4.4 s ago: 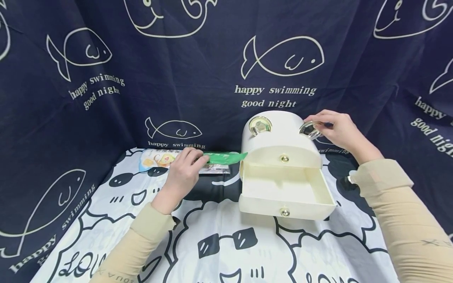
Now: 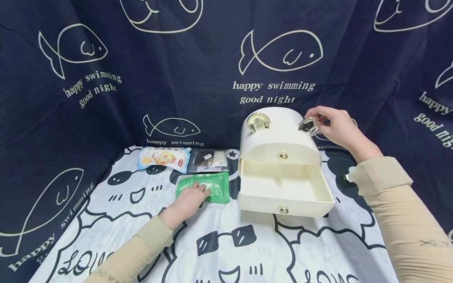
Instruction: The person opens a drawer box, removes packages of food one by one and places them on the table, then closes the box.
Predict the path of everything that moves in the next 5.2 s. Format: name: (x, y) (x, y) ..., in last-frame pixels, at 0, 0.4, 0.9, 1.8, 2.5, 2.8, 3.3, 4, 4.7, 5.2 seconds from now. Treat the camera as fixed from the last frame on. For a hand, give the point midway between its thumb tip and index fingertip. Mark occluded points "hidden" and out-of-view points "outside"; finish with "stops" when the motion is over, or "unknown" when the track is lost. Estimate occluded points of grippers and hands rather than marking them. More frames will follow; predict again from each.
white rectangular middle drawer: (285, 189) (285, 189) (285, 189) (285, 189) (285, 189) (285, 189) (284, 189) (284, 187) (282, 181) (281, 177)
left hand: (208, 196) (209, 200) (220, 193) (250, 202) (274, 210) (285, 212) (295, 217) (294, 213) (291, 202) (291, 193)

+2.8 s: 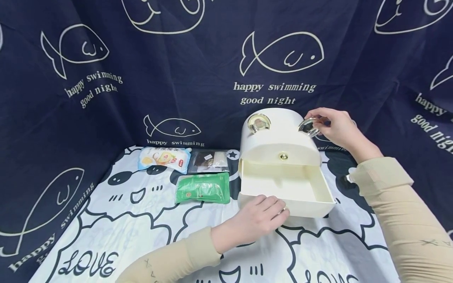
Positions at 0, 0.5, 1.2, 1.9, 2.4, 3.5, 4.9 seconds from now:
white rectangular middle drawer: (285, 189) (285, 189) (285, 187) (283, 181) (282, 177) (280, 170) (279, 171)
left hand: (287, 212) (297, 217) (295, 213) (292, 201) (292, 193) (288, 178) (283, 194)

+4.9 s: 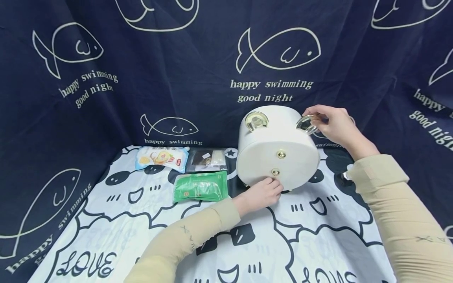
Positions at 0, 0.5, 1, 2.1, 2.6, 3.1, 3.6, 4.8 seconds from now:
white curved bottom drawer: (279, 186) (278, 186) (276, 184) (277, 196) (279, 201) stops
left hand: (281, 192) (282, 191) (282, 193) (288, 220) (288, 229) (288, 233) (289, 228) (281, 203)

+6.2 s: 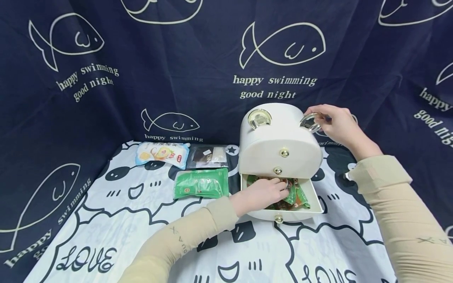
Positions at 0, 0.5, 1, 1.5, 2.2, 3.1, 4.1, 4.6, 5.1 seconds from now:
red and green food packet: (285, 193) (278, 188) (276, 182) (268, 184) (256, 189) (230, 184) (191, 172) (173, 167) (158, 168)
left hand: (287, 195) (286, 192) (287, 188) (284, 187) (275, 187) (249, 183) (206, 178) (187, 175) (170, 175)

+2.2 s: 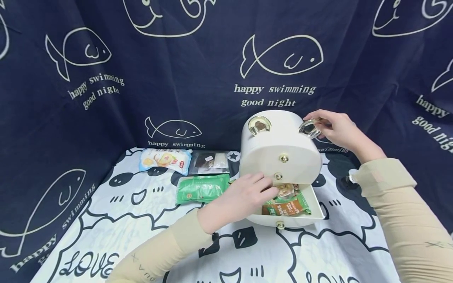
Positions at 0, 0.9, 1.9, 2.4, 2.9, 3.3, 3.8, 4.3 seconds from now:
red and green food packet: (257, 186) (239, 181) (200, 174) (182, 171) (165, 172) (156, 174) (152, 176) (152, 178)
left hand: (276, 191) (251, 187) (209, 182) (190, 179) (174, 179) (165, 181) (162, 183) (161, 184)

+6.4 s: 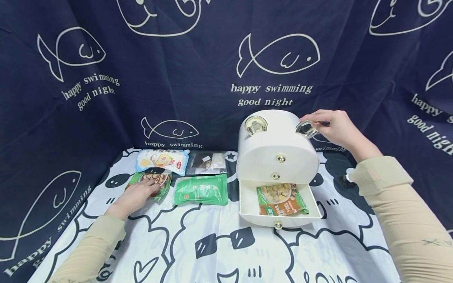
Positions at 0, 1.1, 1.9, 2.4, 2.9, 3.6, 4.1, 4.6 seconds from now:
left hand: (156, 192) (166, 193) (186, 188) (199, 186) (215, 183) (239, 180) (257, 182) (272, 189)

